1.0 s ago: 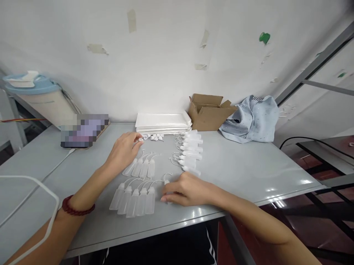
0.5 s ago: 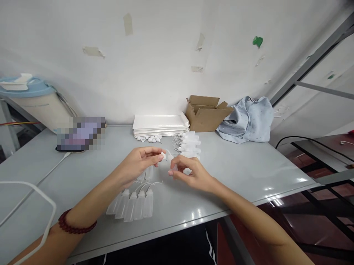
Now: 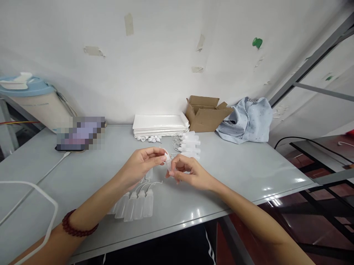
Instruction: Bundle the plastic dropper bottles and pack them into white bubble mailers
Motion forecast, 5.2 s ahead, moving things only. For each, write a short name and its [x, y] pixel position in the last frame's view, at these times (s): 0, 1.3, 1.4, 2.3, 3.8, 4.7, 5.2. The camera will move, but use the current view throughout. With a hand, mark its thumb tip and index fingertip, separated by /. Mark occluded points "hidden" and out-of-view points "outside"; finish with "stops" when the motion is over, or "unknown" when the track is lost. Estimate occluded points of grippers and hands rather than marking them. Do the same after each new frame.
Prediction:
translucent plastic dropper bottle: [170, 165] [171, 168] [171, 169] [171, 163] [176, 162] [175, 166] [180, 152]
small white bottle cap: [166, 156] [166, 160] [166, 160] [166, 160] [168, 161] [167, 166] [173, 152]
left hand: [168, 157]/[169, 156] [167, 157]/[166, 155] [166, 159]/[167, 151] [171, 157]/[167, 164] [169, 163]/[171, 165] [172, 169]/[162, 183] [164, 158]/[162, 166]
right hand: [170, 175]/[174, 173] [175, 170]/[178, 167] [175, 172]/[178, 168] [169, 166]/[171, 165] [176, 159]/[178, 165] [176, 162]/[178, 166] [180, 151]/[183, 156]

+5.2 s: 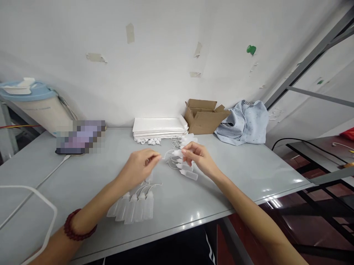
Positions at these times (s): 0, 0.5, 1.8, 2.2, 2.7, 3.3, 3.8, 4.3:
translucent plastic dropper bottle: [180, 154] [190, 149] [188, 151] [188, 151] [188, 151] [188, 151] hidden hidden
translucent plastic dropper bottle: [149, 206] [149, 206] [149, 206] [148, 205] [160, 194] [170, 165] stops
small white bottle cap: [173, 154] [183, 148] hidden hidden hidden hidden hidden hidden
small white bottle cap: hidden hidden [134, 143] [144, 145] [146, 143] [163, 153] stops
left hand: [164, 160]/[163, 168] [131, 146]/[140, 141] [136, 145]/[135, 143] [147, 147]/[144, 145] [150, 144]/[145, 138] [163, 153]/[164, 150] [166, 155]/[167, 154] [163, 152]/[159, 156]
right hand: [180, 153]/[183, 157] [186, 148]/[190, 150] [168, 187]/[162, 181] [155, 224]/[147, 211] [157, 213]/[161, 204] [172, 176]/[169, 178] [169, 173]/[174, 172] [175, 168]/[177, 162]

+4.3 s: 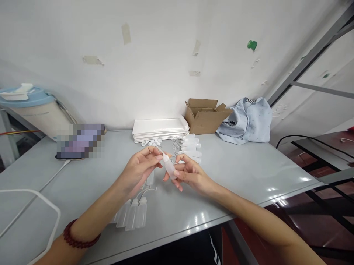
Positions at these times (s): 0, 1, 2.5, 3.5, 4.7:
translucent plastic dropper bottle: [169, 167] [171, 169] [175, 172] [174, 168] [175, 167]
small white bottle cap: [165, 158] [165, 161] [168, 164] [167, 166] [168, 169]
left hand: [163, 155]/[159, 160] [164, 158]/[166, 154] [169, 165]/[168, 161] [167, 163]/[166, 168] [169, 171]/[169, 176]
right hand: [175, 172]/[178, 165] [176, 170]/[179, 166] [176, 166]/[172, 173] [172, 165]/[168, 167] [178, 156]/[184, 170]

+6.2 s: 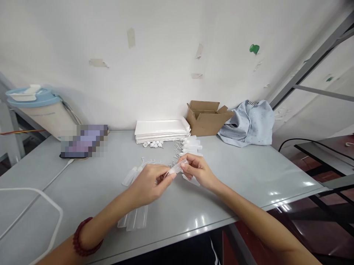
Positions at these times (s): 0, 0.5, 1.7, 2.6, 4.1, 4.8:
translucent plastic dropper bottle: [178, 168] [182, 154] [192, 148] [190, 149] hidden hidden
translucent plastic dropper bottle: hidden [152, 177] [152, 177] [151, 177] [168, 162] [166, 160]
small white bottle cap: [171, 172] [175, 156] [185, 147] hidden hidden hidden
small white bottle cap: hidden hidden [141, 148] [145, 149] [158, 156] [159, 160]
left hand: [174, 174]/[165, 187] [159, 159]/[161, 164] [140, 150]/[145, 150] [145, 150]/[146, 147] [160, 157]/[163, 156] [165, 159]/[162, 163]
right hand: [180, 163]/[179, 167] [186, 153]/[183, 153] [195, 149]/[193, 148] [151, 171]/[157, 180] [171, 160]/[170, 169] [169, 156]/[175, 167]

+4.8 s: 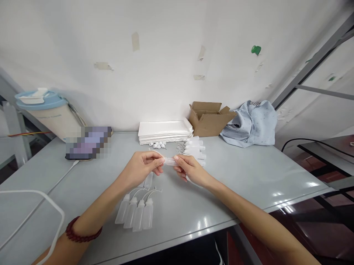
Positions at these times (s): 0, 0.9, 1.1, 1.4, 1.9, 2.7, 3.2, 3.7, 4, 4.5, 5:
translucent plastic dropper bottle: [171, 161] [172, 160] [172, 161] [173, 161] [173, 161] [174, 163] [175, 162] [176, 162] [175, 156] [195, 142] [192, 157]
small white bottle cap: [164, 160] [167, 160] [167, 161] [168, 161] [168, 161] [170, 163] [170, 162] [170, 162] [169, 156] [189, 142] [184, 157]
left hand: [170, 159]/[167, 164] [168, 158]/[165, 169] [170, 161]/[168, 169] [169, 163]/[172, 162] [170, 160]/[167, 174] [171, 159]/[167, 175] [173, 160]/[167, 178] [169, 166]/[167, 174] [163, 157]/[161, 156] [140, 154]/[152, 144] [139, 156]/[154, 146]
right hand: [174, 156]/[180, 168] [173, 160]/[173, 162] [174, 159]/[176, 163] [177, 153]/[184, 166] [174, 160]/[175, 164] [177, 158]/[175, 166] [178, 158]/[174, 164] [177, 155]/[183, 166] [179, 152]/[183, 164] [193, 141]/[192, 140] [187, 158]/[192, 158]

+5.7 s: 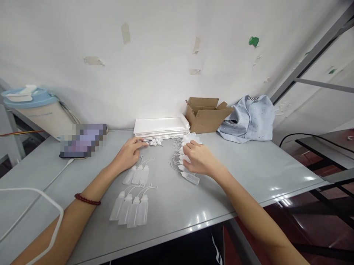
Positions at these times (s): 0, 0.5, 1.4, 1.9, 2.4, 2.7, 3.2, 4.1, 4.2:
translucent plastic dropper bottle: [142, 211] [142, 211] [147, 209] [155, 193] [163, 162] [166, 165] [170, 164] [172, 165] [173, 164]
small white bottle cap: hidden [148, 143] [148, 149] [148, 152] [156, 157] [160, 162] [164, 163] stops
left hand: [136, 150]/[148, 146] [136, 151]/[151, 146] [142, 150]/[148, 148] [149, 153]/[149, 153] [154, 160]/[156, 160] [159, 162]/[160, 164] [164, 165]/[165, 166] [168, 164]/[169, 170] [169, 165]/[171, 164]
right hand: [186, 159]/[187, 157] [178, 156]/[180, 160] [153, 215]/[151, 212] [151, 206]/[158, 200] [166, 167]/[169, 168] [170, 168]/[172, 165] [169, 169]/[174, 163] [170, 165]/[177, 162] [171, 164]/[178, 160]

